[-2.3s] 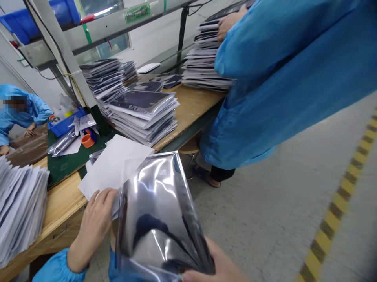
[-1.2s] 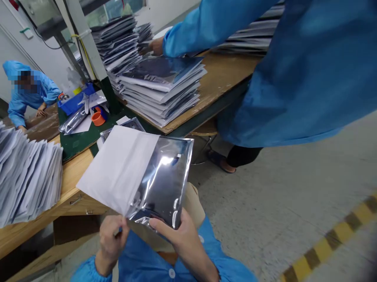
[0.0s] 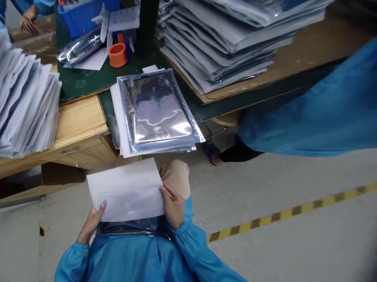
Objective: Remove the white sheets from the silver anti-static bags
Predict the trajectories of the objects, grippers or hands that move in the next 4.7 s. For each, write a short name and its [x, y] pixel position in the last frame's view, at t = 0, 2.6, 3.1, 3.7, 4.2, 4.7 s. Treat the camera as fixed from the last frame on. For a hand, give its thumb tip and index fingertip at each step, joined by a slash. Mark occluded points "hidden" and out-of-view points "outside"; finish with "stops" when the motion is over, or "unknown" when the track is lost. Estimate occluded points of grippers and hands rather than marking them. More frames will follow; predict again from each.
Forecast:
silver anti-static bag: [157, 110] [157, 110] [157, 110] [150, 110] [154, 110] [157, 119]

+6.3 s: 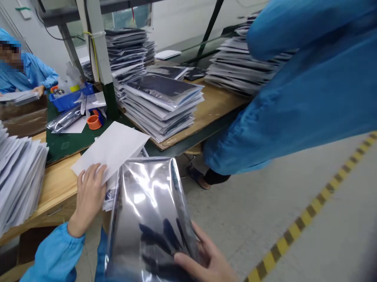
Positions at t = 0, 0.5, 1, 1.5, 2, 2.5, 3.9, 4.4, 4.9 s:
silver anti-static bag: hidden [132, 188] [139, 191] [132, 202] outside outside hidden hidden hidden
white sheet: [112, 152] [104, 164] [105, 171] [97, 187] [104, 235] [121, 264] [54, 277] outside outside
left hand: [102, 181]/[105, 168] [92, 208]/[94, 211] [105, 221]/[108, 226] [83, 241]/[93, 243] [76, 263]/[80, 256] [103, 281]/[105, 276] outside unknown

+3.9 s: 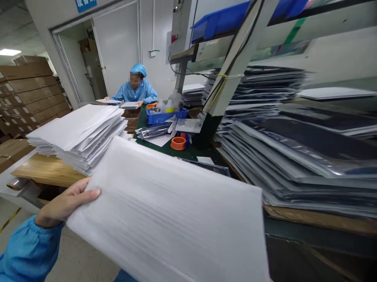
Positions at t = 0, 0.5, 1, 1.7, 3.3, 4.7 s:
white sheet: [171, 219] [74, 114] [99, 116] hidden hidden hidden
silver anti-static bag: [206, 168] [206, 168] [206, 168] [254, 189] hidden [182, 268]
white sheet: [175, 188] [175, 188] [175, 188] [184, 186] [218, 181] [147, 207]
left hand: [100, 191]/[104, 182] [51, 126]/[57, 119] [119, 175]/[125, 171] [180, 181]/[176, 187] [187, 201]/[205, 196] [127, 218]/[127, 219]

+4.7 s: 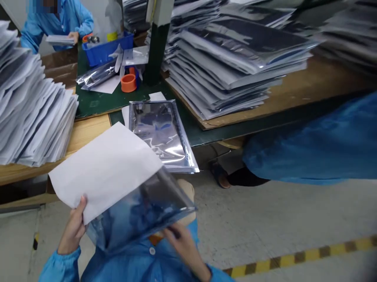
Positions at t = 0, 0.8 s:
white sheet: [106, 171] [135, 222]
left hand: [87, 193]/[90, 192] [112, 233]/[114, 229]
right hand: [161, 230]/[157, 223] [170, 233]/[166, 232]

